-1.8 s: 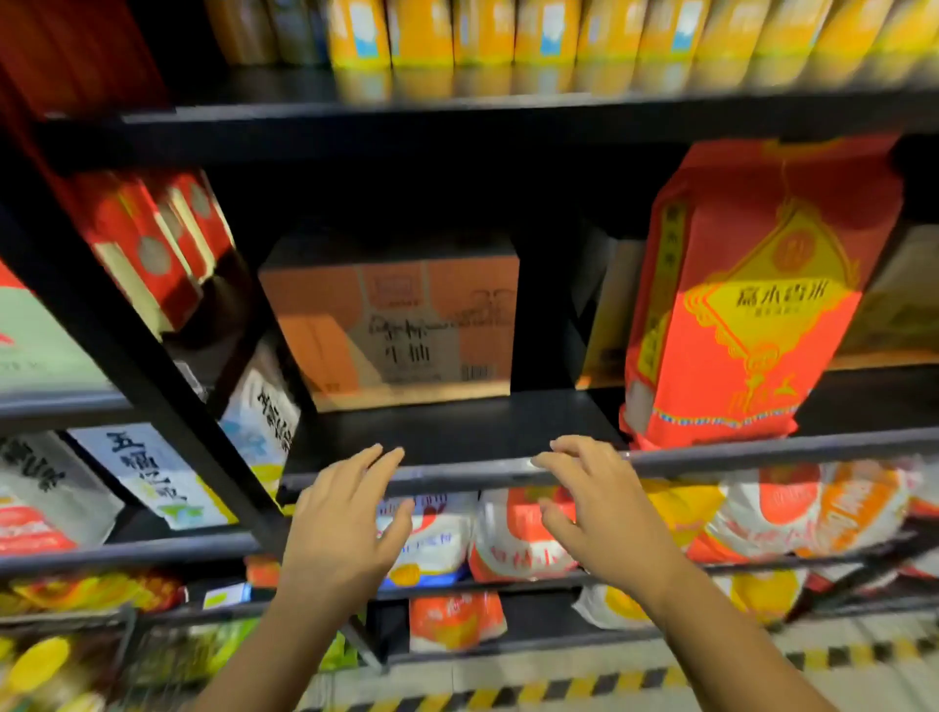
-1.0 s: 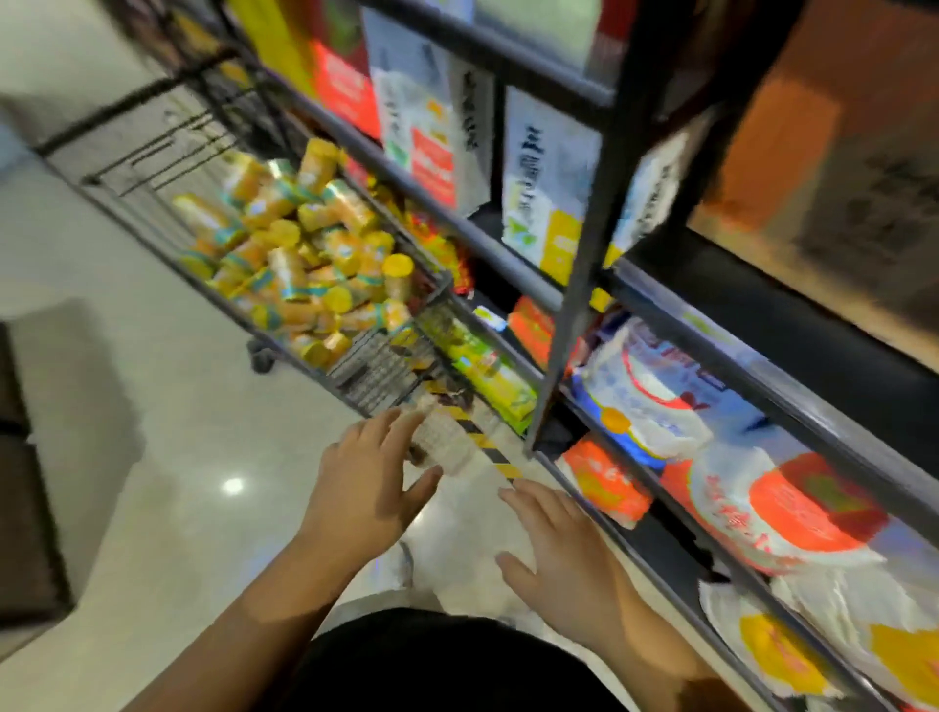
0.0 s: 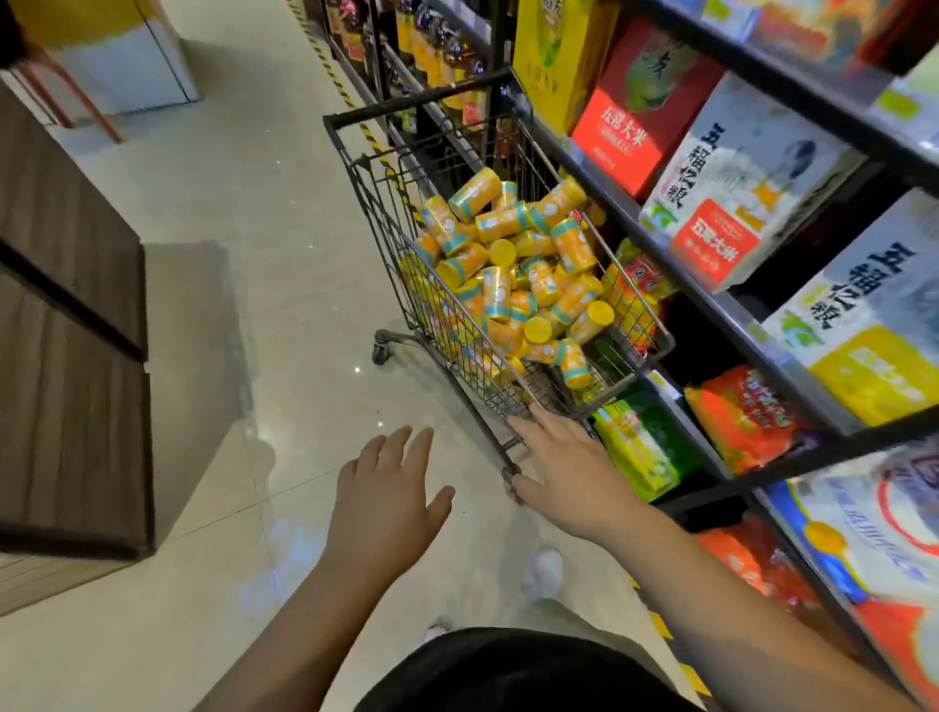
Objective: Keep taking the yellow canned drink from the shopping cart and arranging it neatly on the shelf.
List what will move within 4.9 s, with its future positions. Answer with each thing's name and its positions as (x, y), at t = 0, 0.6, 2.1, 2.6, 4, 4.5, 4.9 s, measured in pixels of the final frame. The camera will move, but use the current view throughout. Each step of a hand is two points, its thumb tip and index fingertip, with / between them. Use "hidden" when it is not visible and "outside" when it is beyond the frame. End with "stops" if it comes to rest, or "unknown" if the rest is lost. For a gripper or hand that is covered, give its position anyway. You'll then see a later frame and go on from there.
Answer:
yellow can with teal band: hidden hidden (489, 274) (485, 248) (561, 200) (649, 315) (846, 476)
yellow can with teal band: hidden hidden (550, 244) (544, 307) (589, 243) (701, 401) outside
left hand: (451, 486)/(424, 426) (483, 322)/(463, 288) (494, 291)/(511, 288) (499, 247)/(486, 246) (571, 198)/(578, 212) (652, 326)/(674, 324) (888, 514)/(897, 479)
right hand: (512, 474)/(509, 411) (529, 332)/(527, 286) (542, 277)/(578, 268) (532, 304)/(558, 320) (579, 234)/(606, 257) (718, 388)/(707, 409) outside

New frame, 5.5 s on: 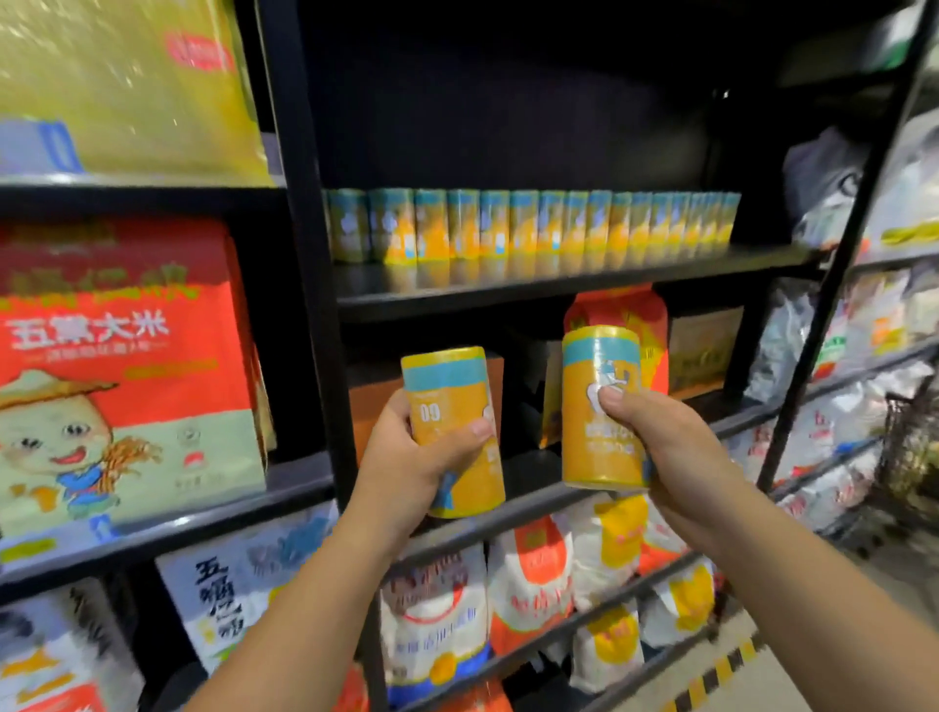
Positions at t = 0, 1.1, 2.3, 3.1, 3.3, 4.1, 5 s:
yellow can with teal band: (453, 432) (374, 253) (319, 234) (329, 244) (337, 245) (329, 232) (312, 236)
yellow can with teal band: (603, 408) (472, 246) (376, 234) (357, 233) stops
left hand: (490, 432)/(454, 399) (422, 251)/(381, 233) (365, 241)/(295, 220) (371, 249)/(305, 227) (383, 265)/(335, 257) (395, 267)/(355, 257) (382, 268)/(328, 256)
right hand: (589, 403)/(580, 398) (475, 247)/(473, 220) (390, 269)/(377, 249) (430, 274)/(414, 271) (491, 267)/(466, 265) (523, 261)/(483, 264) (519, 263)/(480, 264)

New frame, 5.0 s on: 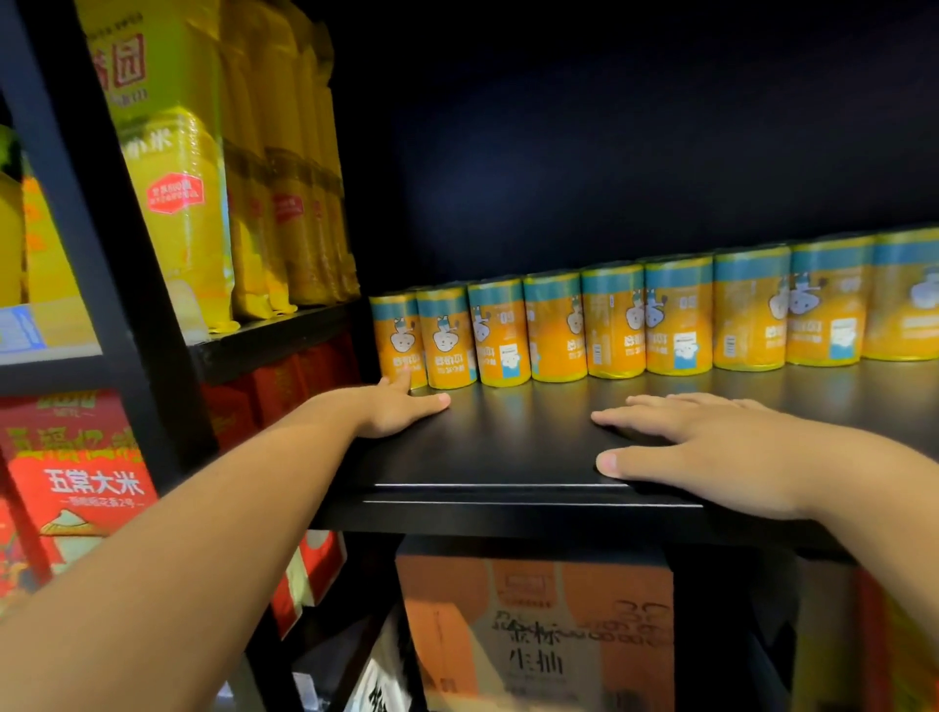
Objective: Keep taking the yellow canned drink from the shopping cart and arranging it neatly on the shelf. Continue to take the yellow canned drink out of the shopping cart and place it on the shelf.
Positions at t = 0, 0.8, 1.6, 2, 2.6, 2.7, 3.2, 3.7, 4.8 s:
left hand: (449, 394)/(405, 369) outside outside unknown
right hand: (606, 452)/(578, 410) outside outside unknown

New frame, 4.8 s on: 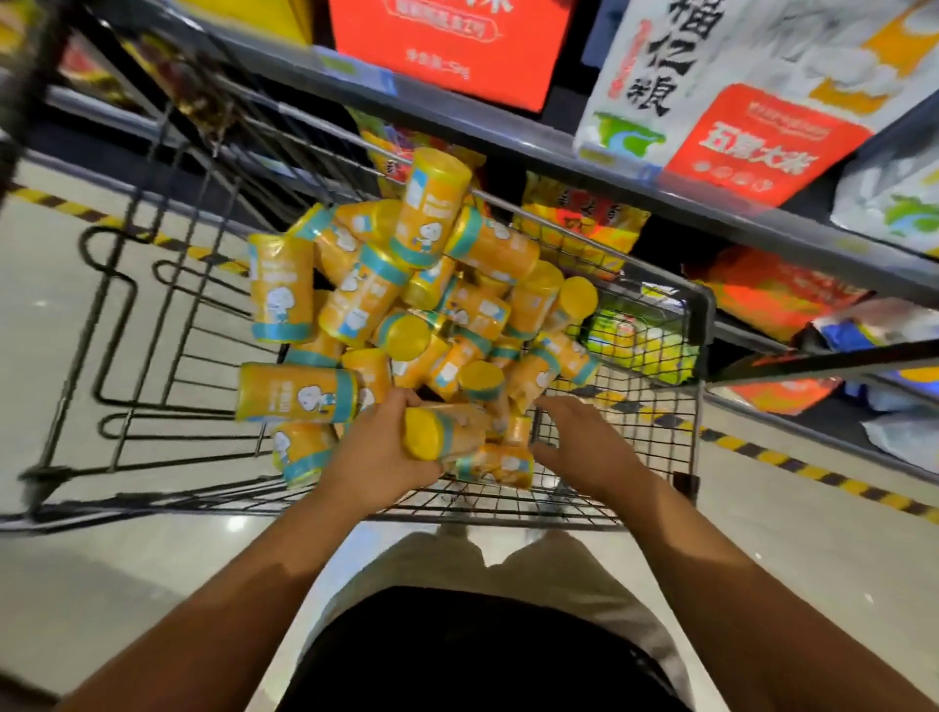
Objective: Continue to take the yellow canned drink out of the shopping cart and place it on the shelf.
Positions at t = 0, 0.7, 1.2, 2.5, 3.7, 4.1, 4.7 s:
yellow can with teal band: (445, 432) (388, 444) (430, 407) outside hidden hidden hidden
yellow can with teal band: (483, 388) (479, 407) (589, 380) outside hidden hidden hidden
left hand: (443, 472)/(424, 410) (343, 417)/(351, 389) (404, 338)/(469, 365) outside unknown
right hand: (531, 447)/(537, 398) (464, 434)/(484, 402) (607, 350)/(562, 355) outside unknown

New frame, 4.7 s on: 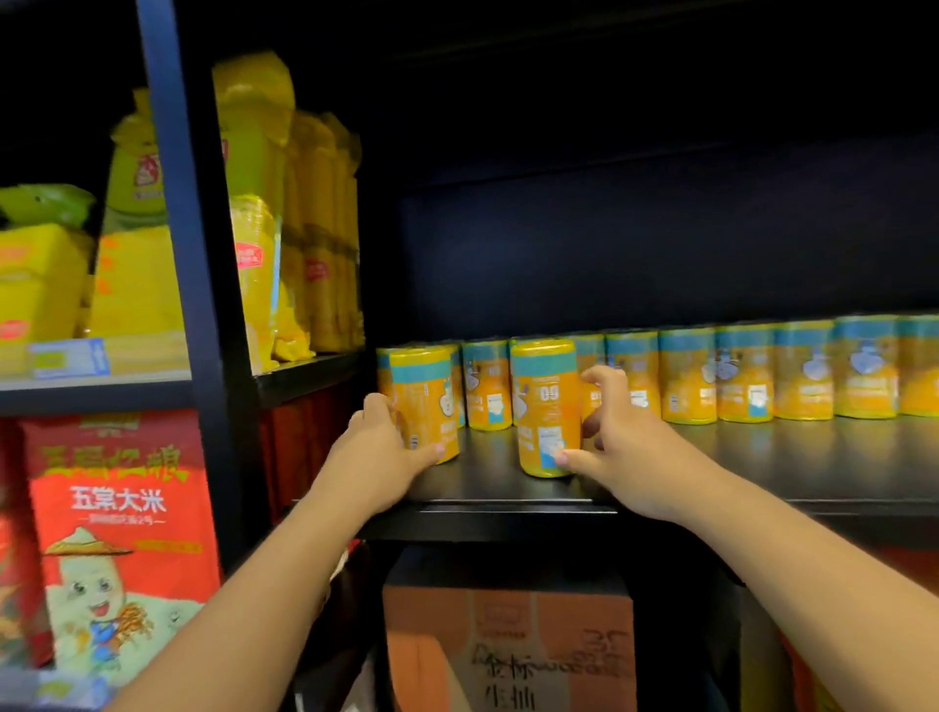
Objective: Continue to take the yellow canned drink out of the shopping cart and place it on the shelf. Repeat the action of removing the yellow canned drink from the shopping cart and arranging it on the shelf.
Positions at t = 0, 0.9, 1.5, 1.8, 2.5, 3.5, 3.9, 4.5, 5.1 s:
yellow can with teal band: (424, 404) (388, 386) (385, 398) (385, 398) (385, 398) (385, 398) (385, 398) hidden hidden
yellow can with teal band: (546, 407) (528, 404) (528, 403) (509, 399) (435, 394) (434, 399) (434, 399) hidden hidden
left hand: (445, 451)/(394, 413) (436, 424)/(410, 402) (428, 451)/(394, 454) (406, 461)/(394, 463) (401, 463)/(391, 455) (429, 568)/(425, 500) outside outside unknown
right hand: (551, 454)/(573, 378) (528, 476)/(515, 410) (528, 483)/(516, 430) (505, 479)/(492, 444) (411, 454)/(407, 431) (532, 596)/(526, 509) outside outside unknown

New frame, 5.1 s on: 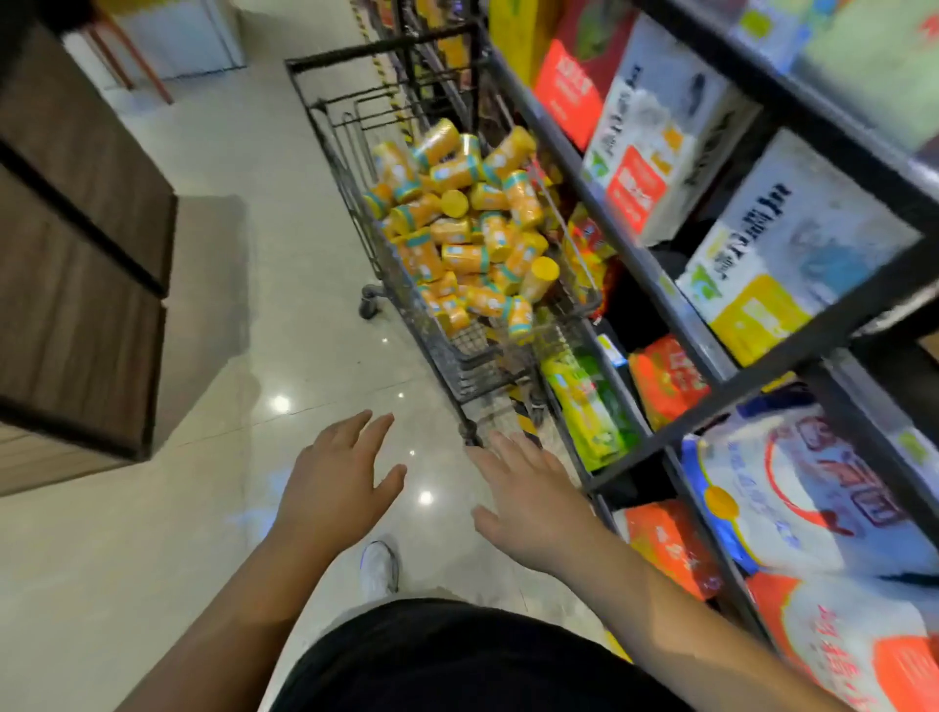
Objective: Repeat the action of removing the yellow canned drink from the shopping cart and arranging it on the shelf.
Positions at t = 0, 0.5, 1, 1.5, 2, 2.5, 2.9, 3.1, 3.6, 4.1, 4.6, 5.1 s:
yellow can with teal band: hidden hidden hidden (441, 326) (441, 326) (441, 326) (448, 326) (446, 306) (452, 263) (475, 219) (493, 196) (510, 289)
yellow can with teal band: hidden (486, 299) (486, 299) (486, 299) (486, 299) (486, 299) (486, 299) (480, 303) (496, 278) (503, 202) (498, 188) (521, 310)
left hand: (403, 465)/(385, 415) (286, 401)/(283, 356) (361, 303)/(359, 275) (399, 242)/(395, 225) (448, 254)/(454, 248) (444, 306)/(448, 311) (431, 309)/(456, 306) (445, 278)/(461, 265) (460, 215)/(452, 226) (457, 150)/(470, 197) (484, 116)/(503, 166) (480, 233)/(529, 239)
right hand: (475, 500)/(467, 438) (341, 391)/(350, 346) (401, 318)/(411, 277) (450, 269)/(457, 250) (484, 243)/(502, 231) (482, 257)/(505, 259) (477, 306)/(495, 294) (474, 320)/(490, 301) (482, 278)/(515, 272) (504, 192)/(496, 216) (487, 153)/(502, 201) (494, 261)/(543, 312)

